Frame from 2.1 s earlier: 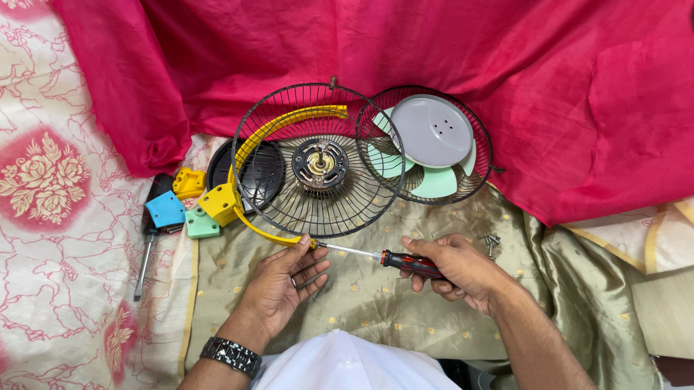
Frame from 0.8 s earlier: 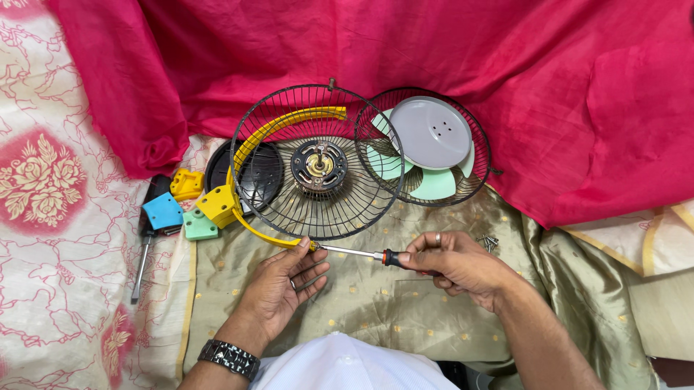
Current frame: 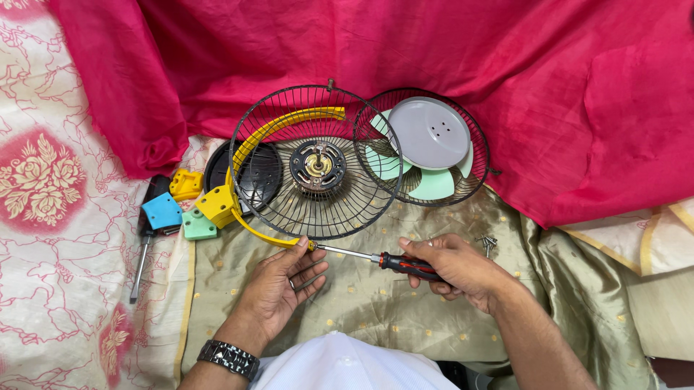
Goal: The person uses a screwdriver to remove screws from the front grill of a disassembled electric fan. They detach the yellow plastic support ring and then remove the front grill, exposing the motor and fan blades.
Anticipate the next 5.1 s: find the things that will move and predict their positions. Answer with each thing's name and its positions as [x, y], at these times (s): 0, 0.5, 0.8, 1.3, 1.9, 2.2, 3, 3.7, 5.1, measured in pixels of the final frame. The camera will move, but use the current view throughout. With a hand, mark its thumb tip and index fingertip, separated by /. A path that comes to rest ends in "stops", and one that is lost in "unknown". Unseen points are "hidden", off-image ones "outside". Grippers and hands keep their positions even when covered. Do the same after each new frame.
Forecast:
red and black screwdriver: [388, 260] [388, 260] [387, 258] [386, 261] [386, 260] [387, 264] [392, 237] [339, 227] [352, 224]
right hand: [402, 244]/[412, 273] [400, 245]/[405, 271] [393, 257]/[402, 264] [392, 263]/[401, 267] [394, 264]/[394, 260] [398, 264]/[399, 274] [369, 272]/[396, 269] [323, 252]/[328, 251] [331, 255]/[340, 248]

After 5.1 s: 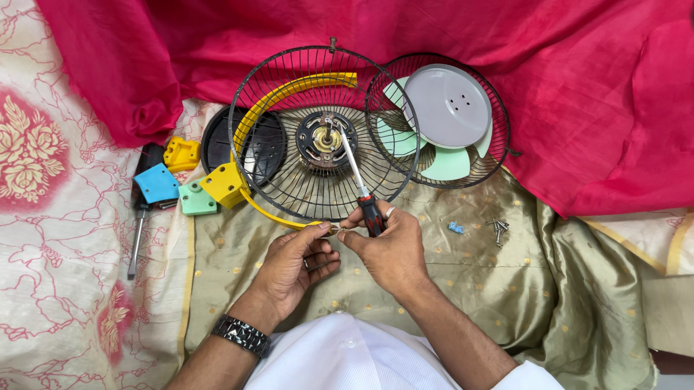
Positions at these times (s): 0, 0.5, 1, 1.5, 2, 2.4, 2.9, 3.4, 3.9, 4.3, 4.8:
red and black screwdriver: [367, 202] [419, 203] [515, 219] [472, 221] [358, 212] [353, 209] [356, 205] [362, 205] [398, 232] [403, 256] [394, 261]
small metal screw: [337, 230] [426, 227] [495, 225] [487, 224] stops
left hand: [324, 227]/[329, 234] [328, 228]/[335, 232] [331, 227]/[338, 233] [330, 226]/[337, 232] [319, 218]/[330, 230] [318, 219]/[329, 228] [311, 214]/[330, 228] [312, 214]/[327, 229] [322, 228]/[325, 228] stops
right hand: [343, 234]/[353, 226] [387, 229]/[397, 224] [484, 232]/[492, 234] [445, 236]/[450, 233] [332, 244]/[347, 231] [329, 238]/[354, 242] [326, 230]/[348, 236] [329, 228]/[353, 236] [412, 227]/[388, 244] [413, 253]/[407, 268] [401, 257]/[399, 273]

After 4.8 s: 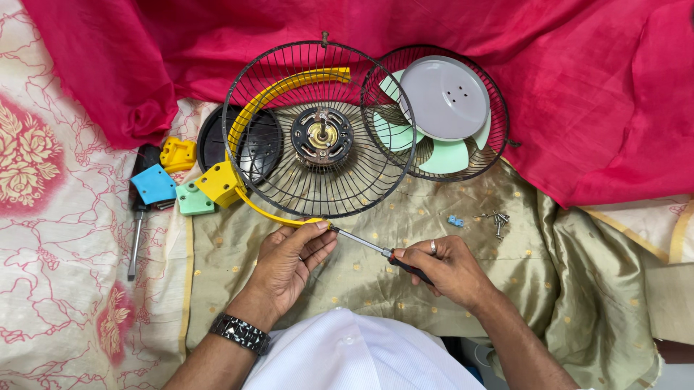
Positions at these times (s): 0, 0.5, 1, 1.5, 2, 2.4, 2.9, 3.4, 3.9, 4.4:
red and black screwdriver: [393, 256] [393, 254] [396, 245] [393, 235] stops
curved yellow plastic support: [233, 173] [233, 173] [231, 173] [225, 172] [216, 176] [218, 175] [215, 176] [216, 173] stops
right hand: [399, 251]/[398, 268] [400, 250]/[396, 262] [401, 245]/[405, 254] [399, 237]/[409, 252] [400, 245]/[398, 233] [400, 229]/[415, 254] [402, 235]/[405, 234] [404, 238]/[407, 236] [404, 231]/[408, 244] [406, 227]/[411, 250]

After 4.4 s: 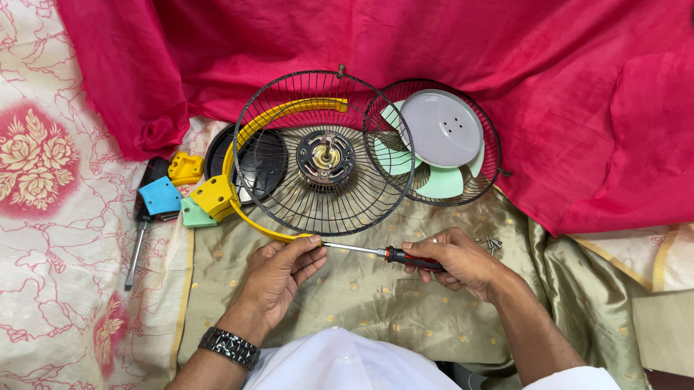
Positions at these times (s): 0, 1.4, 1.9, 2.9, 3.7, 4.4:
right hand: [406, 247]/[410, 270] [406, 265]/[411, 258] [406, 249]/[414, 266] [407, 257]/[407, 255] [404, 252]/[413, 269] [406, 250]/[408, 266]

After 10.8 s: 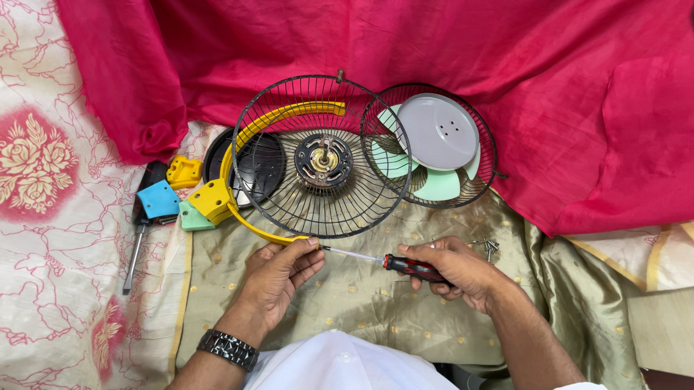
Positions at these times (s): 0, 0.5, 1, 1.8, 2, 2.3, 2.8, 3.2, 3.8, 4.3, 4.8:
red and black screwdriver: [389, 261] [390, 262] [392, 263] [391, 262] [391, 262] [392, 263] [392, 265] [394, 263] [394, 265] [401, 271] [426, 271]
curved yellow plastic support: [226, 190] [225, 189] [226, 190] [225, 190] [224, 188] [226, 187] [228, 188] [228, 189] [228, 188] [232, 190] [243, 193]
left hand: [310, 241]/[314, 243] [313, 242]/[317, 243] [318, 244]/[320, 245] [321, 244]/[316, 245] [319, 245]/[316, 247] [321, 246]/[318, 249] [321, 248]/[317, 251] [322, 249]/[316, 251] [323, 252]/[314, 249] [330, 259]/[325, 254] [329, 250]/[339, 254]
right hand: [401, 251]/[406, 271] [402, 258]/[406, 272] [403, 263]/[407, 269] [405, 259]/[405, 268] [406, 253]/[407, 278] [404, 261]/[404, 269] [403, 263]/[404, 272] [406, 265]/[406, 268] [406, 267]/[406, 269] [412, 276]/[412, 279] [441, 273]/[435, 277]

